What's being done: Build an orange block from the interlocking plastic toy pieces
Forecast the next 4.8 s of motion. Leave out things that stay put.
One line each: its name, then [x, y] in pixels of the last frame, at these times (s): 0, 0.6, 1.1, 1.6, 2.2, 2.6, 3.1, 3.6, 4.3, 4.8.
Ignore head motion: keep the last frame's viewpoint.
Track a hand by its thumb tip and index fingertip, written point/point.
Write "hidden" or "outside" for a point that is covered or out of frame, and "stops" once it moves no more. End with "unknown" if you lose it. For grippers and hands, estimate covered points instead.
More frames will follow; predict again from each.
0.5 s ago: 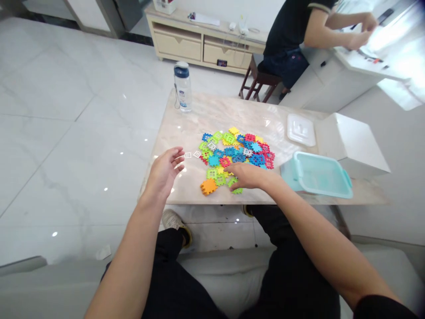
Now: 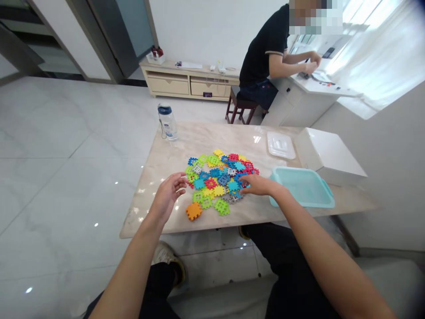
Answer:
solid orange tile: hidden hidden hidden hidden [225, 167] [224, 171] [223, 169] [224, 167] [209, 187] [210, 182]
left hand: [183, 176]/[185, 176] [185, 178]/[189, 180] [180, 181]/[184, 183] [181, 182]/[185, 183] [182, 183]/[185, 184] [182, 182]/[185, 183] [173, 183]/[178, 184] [177, 183]/[181, 185] [211, 189]/[207, 187] [205, 189]/[200, 189]
right hand: [241, 193]/[238, 184] [232, 177]/[233, 170] [226, 177]/[221, 173] unknown

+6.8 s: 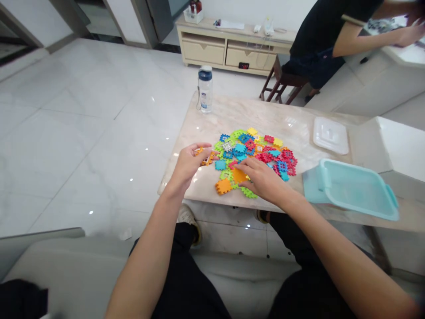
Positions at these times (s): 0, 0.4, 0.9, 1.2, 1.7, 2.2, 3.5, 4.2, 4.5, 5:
stack of orange interlocking tiles: [223, 187] [223, 187] [223, 187] [223, 187] [223, 187] [223, 187] [223, 187] [222, 190] [221, 189] [232, 169]
solid orange tile: [239, 175] [222, 186] [221, 187] [221, 187] [221, 187] [219, 185] hidden hidden hidden hidden
orange tile with white window: [207, 157] [202, 158] [204, 158] [203, 158] [204, 159] [217, 165] [227, 186] hidden hidden hidden
left hand: [216, 150]/[213, 148] [207, 148]/[205, 146] [208, 147]/[209, 145] [208, 147]/[209, 145] [208, 148]/[209, 144] [224, 152]/[224, 155] [199, 144]/[201, 147] [195, 146]/[198, 146] [199, 147]/[202, 146] [215, 149]/[212, 150]
right hand: [240, 183]/[231, 170] [226, 192]/[219, 184] [228, 191]/[220, 187] [229, 191]/[223, 188] [227, 191]/[221, 186] [225, 184]/[222, 152] [227, 192]/[223, 184] [225, 193]/[218, 185] [226, 191]/[219, 186] [228, 178]/[229, 163]

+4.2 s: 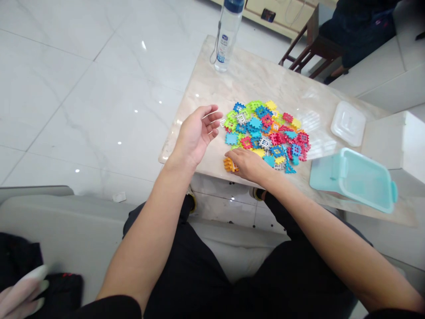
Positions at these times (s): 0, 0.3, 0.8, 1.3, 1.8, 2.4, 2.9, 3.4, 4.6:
stack of orange interlocking tiles: [230, 166] [229, 165] [250, 143] [283, 151] [275, 154] [274, 157] [272, 157] [293, 138] [270, 155]
left hand: [215, 106]/[216, 108] [221, 107]/[222, 107] [241, 113]/[235, 115] [291, 171]/[296, 137] [282, 173]/[284, 147] [277, 173]/[289, 150] [271, 173]/[283, 153] [271, 162]/[267, 105] [289, 160]/[281, 152]
right hand: [233, 169]/[226, 160] [234, 167]/[227, 161] [245, 153]/[248, 137] [283, 148]/[270, 146] [276, 154]/[263, 149] [276, 167]/[265, 156] [269, 173]/[261, 158] [278, 150]/[281, 132] [257, 165]/[262, 141]

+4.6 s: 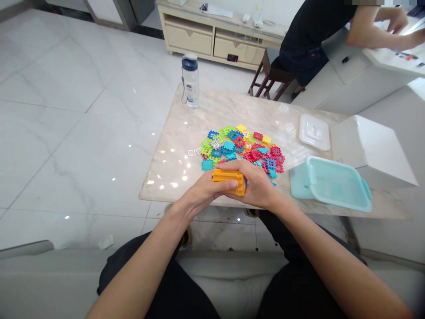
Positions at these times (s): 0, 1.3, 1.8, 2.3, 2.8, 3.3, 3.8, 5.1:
left hand: [241, 186]/[240, 177] [240, 188]/[241, 180] [242, 187]/[240, 179] [243, 190]/[242, 182] [243, 191]/[242, 181] [242, 188]/[240, 181] [244, 192]/[241, 183] [242, 176]/[237, 171]
right hand: [221, 192]/[219, 171] [222, 196]/[217, 175] [221, 196]/[218, 172] [224, 196]/[219, 174] [224, 198]/[220, 171] [223, 195]/[220, 172] [224, 195]/[220, 176] [224, 181]/[217, 173]

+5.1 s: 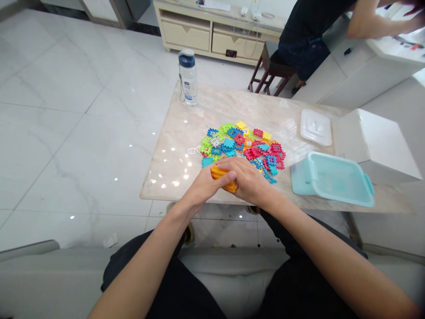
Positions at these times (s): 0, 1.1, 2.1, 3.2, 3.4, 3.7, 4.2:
stack of orange interlocking tiles: [224, 178] [226, 169] [225, 168] [216, 155] [214, 155] [221, 161] [213, 159]
left hand: [241, 173]/[237, 168] [245, 187]/[232, 160] [239, 182]/[228, 157] [228, 166]/[207, 141] [228, 171]/[201, 141] [231, 177]/[205, 147] [227, 176]/[196, 145]
right hand: [223, 178]/[216, 171] [227, 170]/[220, 166] [227, 169]/[218, 164] [226, 182]/[231, 143] [217, 182]/[229, 141] [209, 174]/[221, 149] [221, 160]/[206, 158]

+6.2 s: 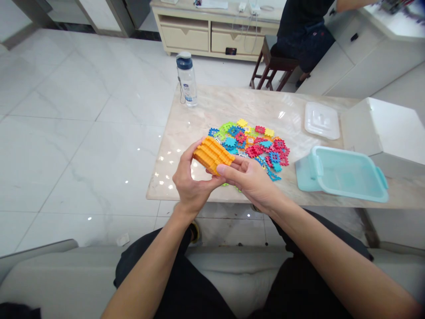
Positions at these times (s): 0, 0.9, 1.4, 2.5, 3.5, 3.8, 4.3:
stack of orange interlocking tiles: [213, 156] [222, 159] [220, 161] [223, 163] [218, 158] [215, 158] [212, 164]
left hand: [227, 170]/[199, 142] [237, 181]/[206, 148] [235, 182]/[203, 149] [229, 175]/[212, 148] [228, 172]/[207, 146] [222, 163]/[214, 152] [226, 172]/[217, 156]
right hand: [216, 168]/[212, 157] [205, 173]/[216, 141] [207, 170]/[216, 143] [208, 172]/[217, 141] [203, 168]/[217, 137] [216, 181]/[211, 145] [219, 165]/[207, 153]

